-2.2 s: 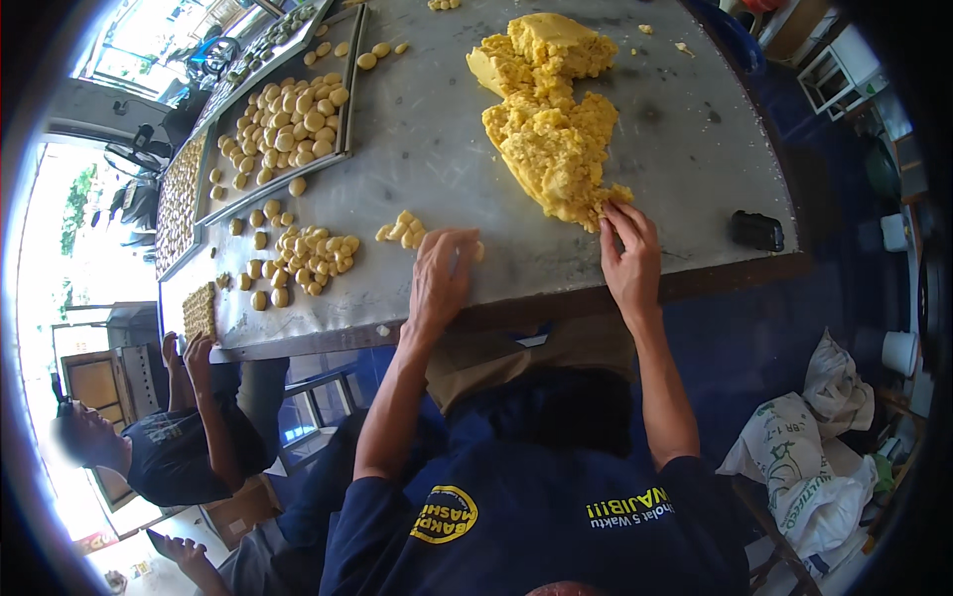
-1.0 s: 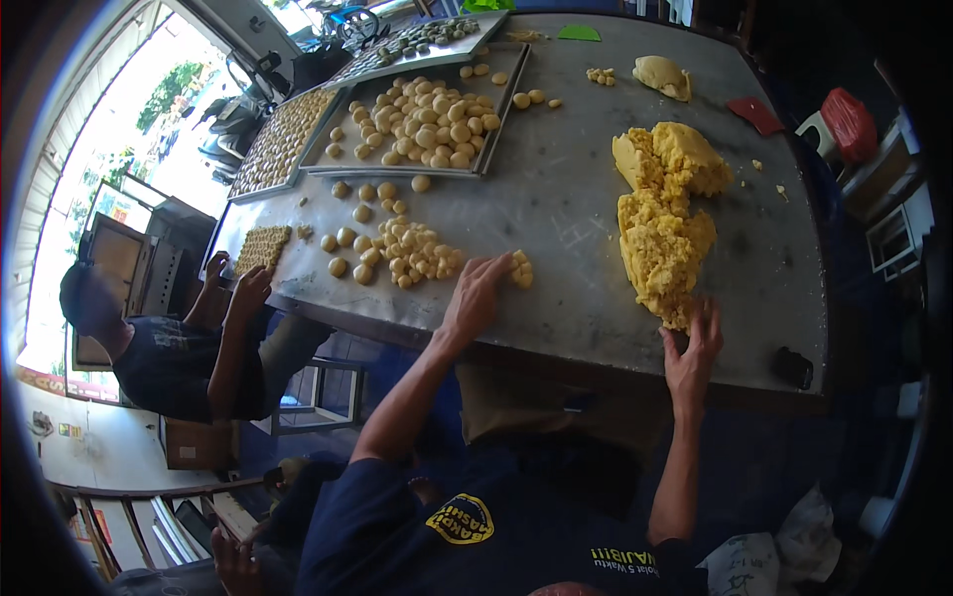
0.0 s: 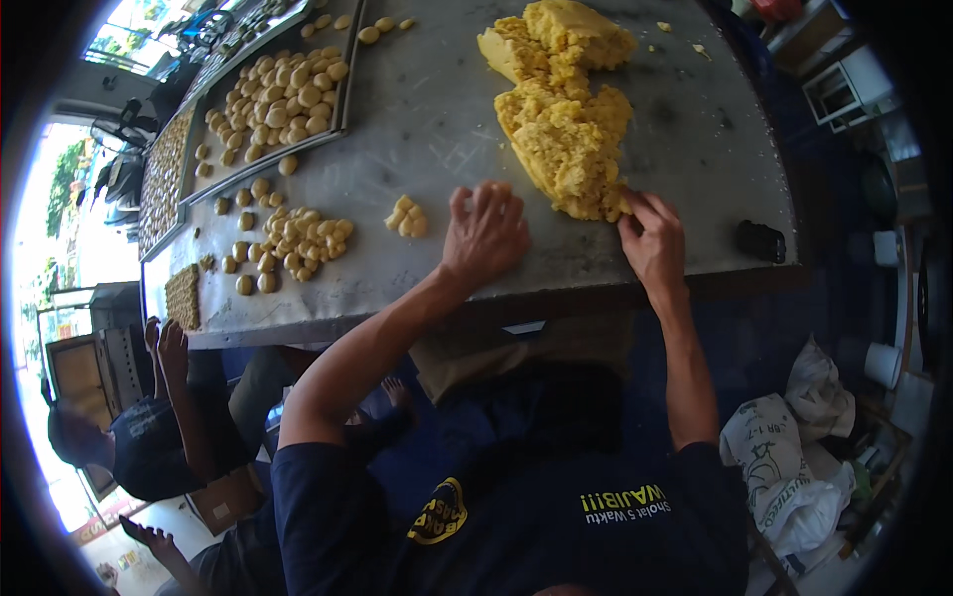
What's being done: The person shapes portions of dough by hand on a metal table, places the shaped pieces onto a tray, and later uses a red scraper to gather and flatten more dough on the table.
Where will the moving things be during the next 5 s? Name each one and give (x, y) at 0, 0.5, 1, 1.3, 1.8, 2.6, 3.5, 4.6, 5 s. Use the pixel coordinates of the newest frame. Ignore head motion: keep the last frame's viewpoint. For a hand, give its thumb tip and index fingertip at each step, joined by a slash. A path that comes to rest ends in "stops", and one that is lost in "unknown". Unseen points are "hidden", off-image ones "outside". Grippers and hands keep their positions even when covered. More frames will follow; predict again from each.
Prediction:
small pale dough piece: (454, 248) (496, 267) (485, 260) (512, 246) (511, 251) hidden (482, 247) (249, 115) hidden
left hand: (513, 214)/(509, 196) (493, 212)/(480, 196) (475, 256)/(465, 239) (497, 234)/(501, 230) (527, 255)/(519, 244) (545, 267)/(537, 254) (484, 242)/(482, 236) (341, 214)/(326, 198) (371, 221)/(373, 214)
right hand: (629, 214)/(626, 188) (633, 224)/(633, 196) (651, 215)/(640, 190) (635, 255)/(630, 220) (525, 265)/(514, 241) (530, 254)/(540, 218) (617, 220)/(619, 196) (620, 209)/(627, 177) (621, 228)/(623, 194)

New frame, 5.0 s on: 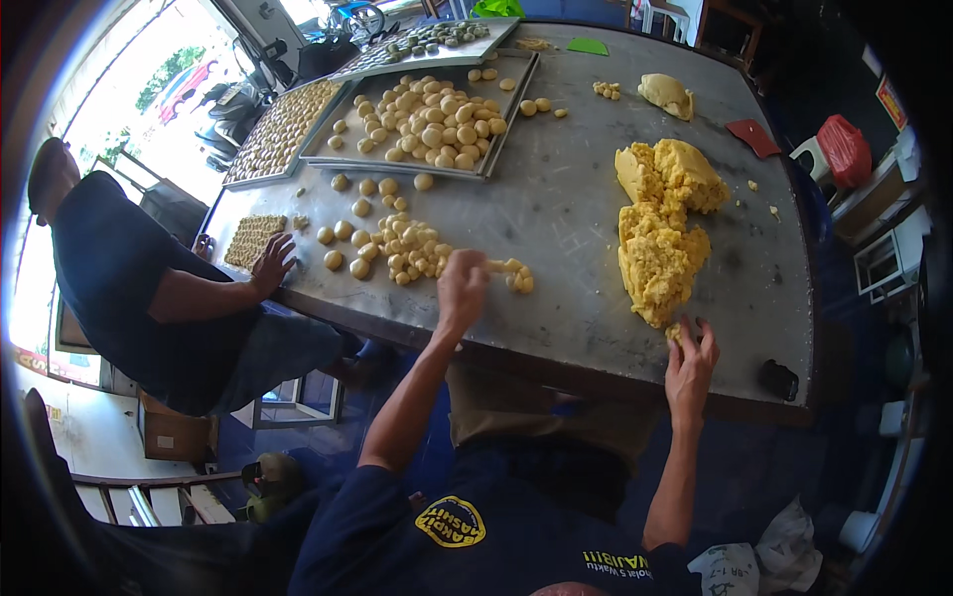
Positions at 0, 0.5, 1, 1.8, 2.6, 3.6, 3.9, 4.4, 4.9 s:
small pale dough piece: hidden (512, 255) hidden hidden hidden (600, 315) (603, 319) (598, 317) (592, 314)
left hand: (478, 263)/(482, 257) (506, 251)/(511, 244) (522, 262)/(522, 248) (598, 310)/(594, 281) (568, 324)/(559, 304) (606, 334)/(602, 321) (602, 347)/(601, 319) (615, 337)/(608, 337) (595, 315)/(594, 318)
right hand: (674, 344)/(684, 317) (679, 337)/(690, 311) (680, 337)/(676, 310) (687, 344)/(684, 322) (685, 338)/(683, 316) (605, 339)/(607, 319) (602, 338)/(600, 322) (630, 332)/(650, 301) (669, 330)/(672, 315)

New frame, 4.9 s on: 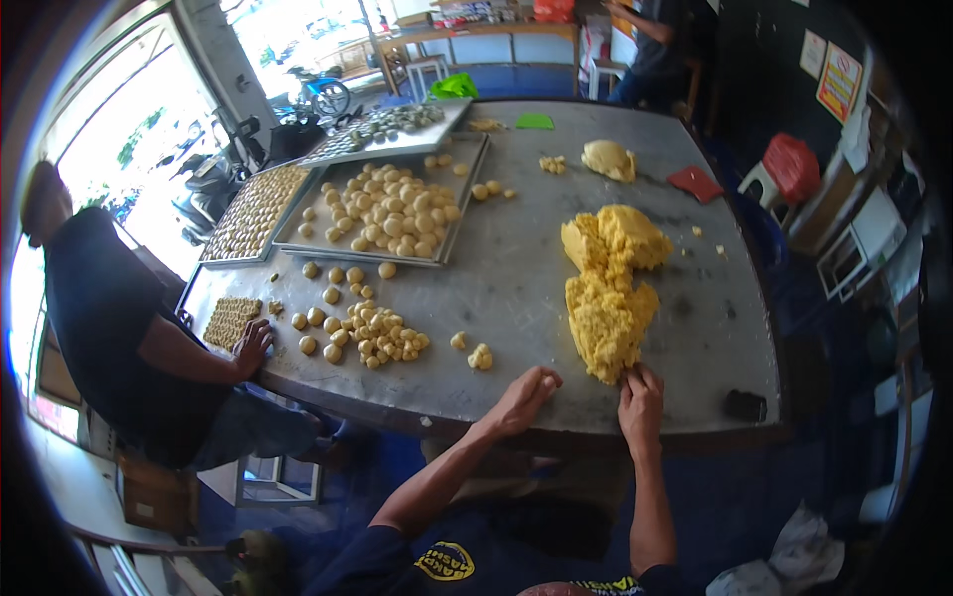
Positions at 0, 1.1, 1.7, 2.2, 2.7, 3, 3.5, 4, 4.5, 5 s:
small pale dough piece: (549, 381) (515, 398) hidden hidden hidden hidden hidden hidden hidden hidden
small pale dough piece: hidden hidden hidden hidden hidden hidden (543, 386) (551, 391) (563, 396) hidden
left hand: (552, 382)/(552, 385) (502, 381)/(511, 361) (502, 381)/(502, 367) (549, 355)/(539, 340) (548, 363)/(539, 348) (529, 385)/(524, 372) (536, 371)/(536, 368) (564, 397)/(558, 390) (571, 407)/(566, 391) (574, 409)/(566, 396)
right hand: (627, 384)/(627, 369) (624, 392)/(628, 376) (626, 375)/(628, 356) (640, 387)/(646, 362) (641, 388)/(643, 366) (647, 384)/(643, 371) (634, 401)/(633, 383) (562, 399)/(561, 383) (573, 391)/(572, 381) (565, 408)/(562, 392)

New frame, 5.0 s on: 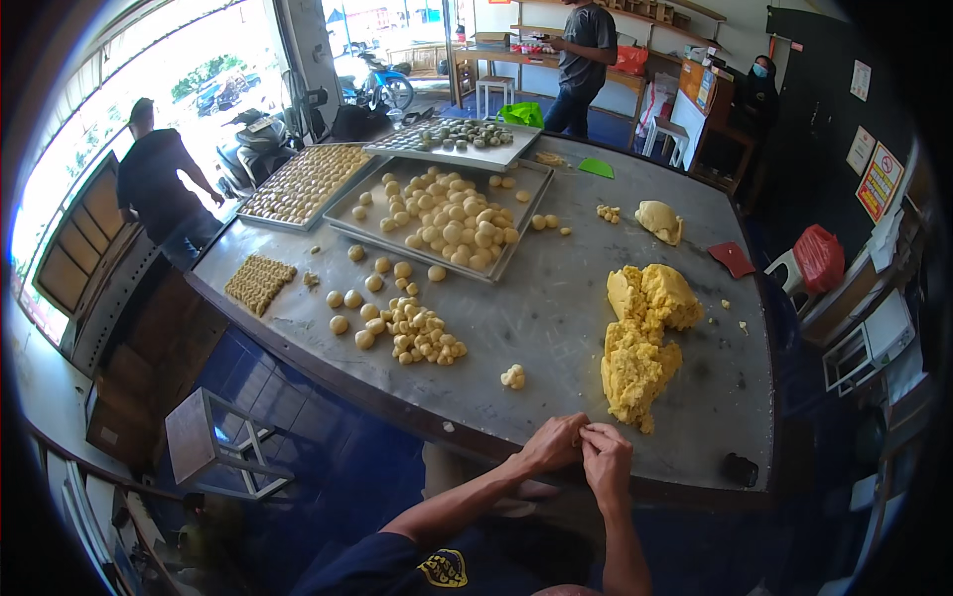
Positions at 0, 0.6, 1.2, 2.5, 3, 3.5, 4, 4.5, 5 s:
small pale dough piece: hidden hidden (573, 408) (552, 420) hidden hidden hidden hidden hidden
small pale dough piece: hidden hidden hidden hidden hidden (504, 379) (499, 363) (509, 380) (519, 396)
left hand: (587, 443)/(582, 430) (585, 449)/(587, 433) (575, 400)/(578, 410) (572, 379)/(567, 375) (508, 327)/(512, 310) (506, 374)/(503, 370) (511, 357)/(504, 358) (504, 355)/(503, 347) (523, 413)/(531, 396)
right hand: (582, 440)/(583, 425) (583, 434)/(596, 408) (641, 415)/(647, 404) (638, 430)/(651, 399) (630, 445)/(635, 426) (642, 434)/(648, 414) (648, 433)/(650, 412) (642, 429)/(642, 414) (642, 431)/(642, 416)

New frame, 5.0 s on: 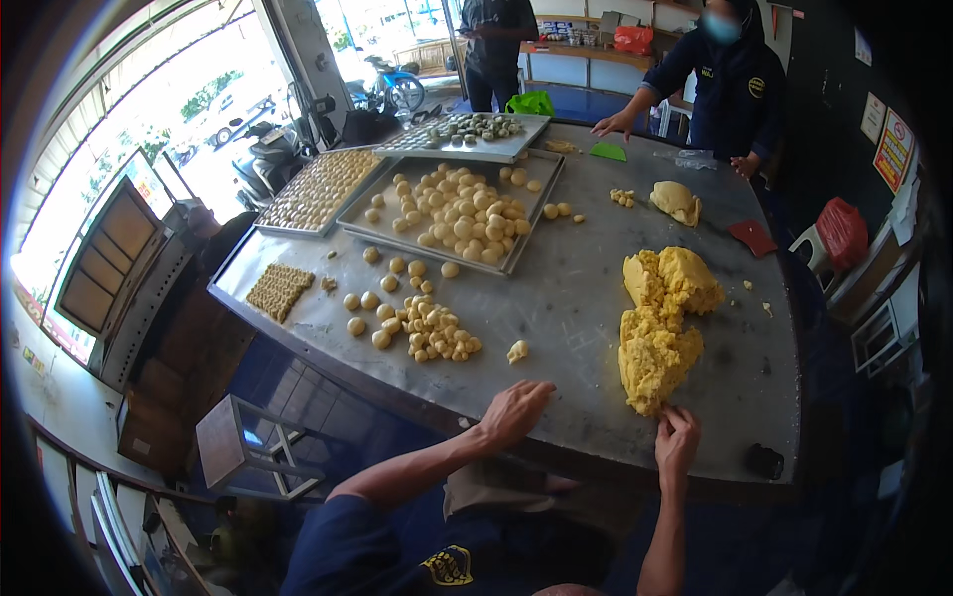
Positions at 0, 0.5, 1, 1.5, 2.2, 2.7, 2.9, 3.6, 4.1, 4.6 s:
small pale dough piece: (539, 389) (550, 406) (556, 403) (562, 399) (589, 412) (588, 405) (588, 402) (587, 393) (576, 400) (566, 407)
left hand: (542, 406)/(550, 388) (591, 379)/(584, 355) (584, 380)/(581, 363) (561, 392)/(556, 387) (595, 425)/(590, 413) (598, 444)/(602, 429) (600, 425)/(595, 421) (586, 386)/(594, 392) (573, 406)/(575, 400) (591, 366)/(577, 366)
right hand: (666, 422)/(666, 406) (676, 439)/(677, 413) (683, 431)/(685, 417) (680, 445)/(681, 416) (593, 426)/(593, 408) (592, 429)/(606, 398) (611, 419)/(621, 392) (651, 415)/(664, 399) stops

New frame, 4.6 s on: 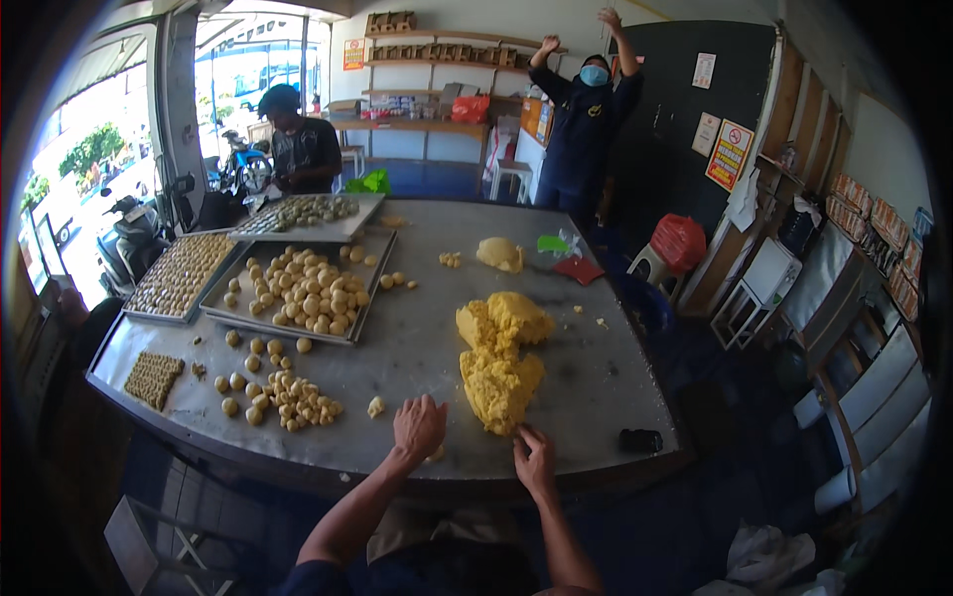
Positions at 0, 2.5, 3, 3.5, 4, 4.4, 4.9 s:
small pale dough piece: hidden hidden hidden (374, 419) (382, 422) (398, 431) (420, 442)
right hand: (519, 440)/(521, 426) (520, 445)/(522, 433) (518, 443)/(523, 424) (492, 438)/(524, 409) (519, 436)/(525, 425) (519, 444)/(533, 422) (527, 436)/(533, 418)

